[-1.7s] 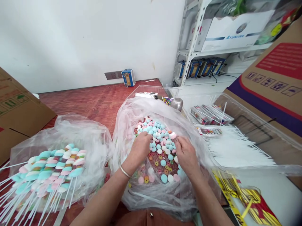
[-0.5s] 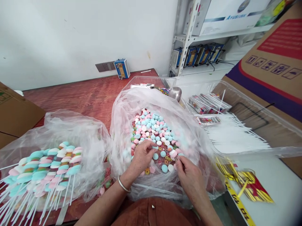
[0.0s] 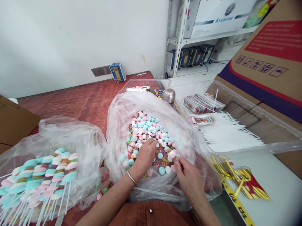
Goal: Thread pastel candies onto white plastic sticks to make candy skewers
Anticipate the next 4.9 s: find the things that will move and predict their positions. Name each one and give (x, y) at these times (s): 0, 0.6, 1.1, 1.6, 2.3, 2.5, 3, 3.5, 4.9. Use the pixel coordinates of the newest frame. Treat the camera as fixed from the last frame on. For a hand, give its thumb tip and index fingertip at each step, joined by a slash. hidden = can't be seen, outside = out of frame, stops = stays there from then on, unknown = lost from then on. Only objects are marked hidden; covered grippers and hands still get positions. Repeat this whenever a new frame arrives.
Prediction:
candy skewer on white stick: (172, 154) (166, 157) (166, 157) (164, 158) (154, 156) (150, 156) (152, 157) (156, 156) (162, 154)
left hand: (155, 146)/(160, 142) (157, 144)/(155, 138) (158, 148)/(160, 142) (158, 156)/(166, 150) (132, 144)/(134, 141) (140, 147)/(141, 145) (142, 153)/(147, 148) (146, 149)/(145, 149) (148, 149)/(151, 145)
right hand: (176, 161)/(175, 166) (171, 163)/(169, 169) (169, 163)/(168, 170) (165, 162)/(164, 169) (158, 162)/(160, 171) (156, 162)/(157, 171) (157, 163)/(158, 172) (159, 162)/(160, 172) (166, 165)/(163, 170)

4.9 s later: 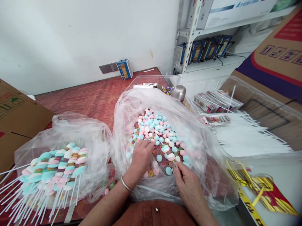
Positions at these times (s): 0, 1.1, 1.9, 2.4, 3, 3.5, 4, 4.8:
candy skewer on white stick: (169, 154) (168, 158) (169, 164) (161, 153) (165, 146) (165, 146) (168, 145) (162, 159)
left hand: (155, 148)/(158, 144) (160, 143)/(163, 148) (170, 151)/(175, 157) (144, 144)/(146, 145) (155, 148)/(158, 144) (164, 152)/(164, 147) (167, 157)/(164, 152) (156, 147)/(154, 142)
right hand: (174, 166)/(171, 170) (174, 168)/(171, 176) (173, 172)/(169, 163) (164, 160)/(164, 167) (163, 153)/(162, 153) (165, 153)/(165, 155) (165, 151)/(166, 152) (169, 169)/(170, 178)

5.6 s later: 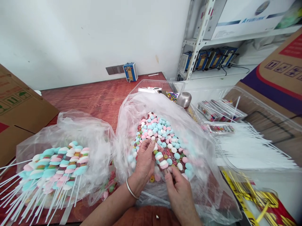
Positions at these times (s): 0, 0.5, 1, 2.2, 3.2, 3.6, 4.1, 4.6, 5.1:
candy skewer on white stick: (161, 160) (159, 161) (163, 161) (74, 162) stops
candy skewer on white stick: hidden hidden hidden hidden (150, 200) (162, 185) (157, 182) (186, 174) (156, 157)
left hand: (155, 141)/(154, 143) (152, 141)/(158, 148) unknown
right hand: (166, 171)/(165, 177) (165, 174)/(158, 171) (164, 173)/(160, 165) (170, 174)/(167, 175) (160, 203)/(158, 206) (167, 190)/(166, 196) (158, 188)/(158, 191) (184, 174)/(182, 173) (160, 162)/(157, 161)

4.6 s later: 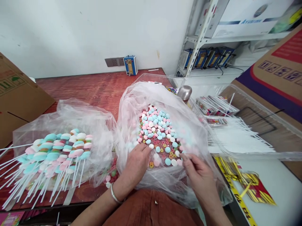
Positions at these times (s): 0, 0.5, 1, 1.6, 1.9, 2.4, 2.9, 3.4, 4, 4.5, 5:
candy skewer on white stick: (185, 157) (156, 145) (175, 158) (173, 159) (175, 158) (177, 156) (165, 156) (165, 159) (162, 154) (162, 151) (162, 145)
left hand: (147, 153)/(152, 153) (149, 148)/(151, 146) (159, 152)/(163, 149) (163, 154)/(165, 147) (164, 154)/(164, 150) (167, 154)/(165, 149) (158, 145)/(155, 142) (160, 152)/(159, 145) (159, 155)/(164, 152) (156, 154)/(160, 141) (142, 136)/(145, 138)
right hand: (183, 157)/(181, 157) (160, 150)/(157, 149) (168, 152)/(165, 150) (166, 151)/(165, 155) (166, 154)/(163, 154) (166, 153)/(162, 150) (168, 163)/(162, 164) (167, 164)/(162, 171) (165, 156)/(159, 161) (167, 156)/(164, 162) (171, 150)/(166, 152)

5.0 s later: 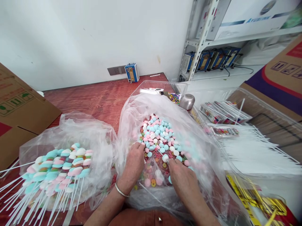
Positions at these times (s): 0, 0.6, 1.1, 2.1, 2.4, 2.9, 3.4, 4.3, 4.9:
candy skewer on white stick: (166, 159) (162, 156) (164, 158) (164, 168) (164, 169) (163, 168) (172, 163) (166, 162) (164, 149)
left hand: (144, 149)/(147, 150) (142, 148)/(146, 149) (142, 144)/(144, 143) (152, 157)/(153, 156) (158, 161)/(156, 157) (156, 165)/(160, 158) (150, 156)/(154, 154) (147, 153)/(150, 152) (153, 157)/(153, 155)
right hand: (175, 166)/(170, 167) (168, 162)/(166, 166) (171, 165)/(167, 166) (170, 176)/(169, 180) (171, 177)/(168, 179) (168, 173)/(166, 181) (177, 169)/(176, 175) (171, 169)/(172, 177) (162, 155)/(161, 156)

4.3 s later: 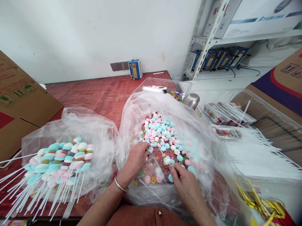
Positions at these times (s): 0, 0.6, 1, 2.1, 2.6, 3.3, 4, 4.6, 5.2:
candy skewer on white stick: (167, 161) (165, 147) (165, 149) (166, 166) (166, 164) (172, 158) (177, 158) (172, 158) (173, 159)
left hand: (147, 150)/(151, 150) (154, 155)/(154, 153) (164, 158)/(162, 154) (159, 153)/(156, 149) (161, 156)/(162, 149) (152, 155)/(158, 144) (154, 144)/(158, 143) (165, 144)/(164, 143) (167, 146)/(165, 148)
right hand: (172, 167)/(172, 175) (163, 153)/(162, 154) (164, 157)/(164, 156) (170, 173)/(166, 182) (169, 171)/(163, 174) (174, 165)/(175, 175) (183, 170)/(179, 175) (180, 170)/(176, 172) (180, 172)/(176, 174)

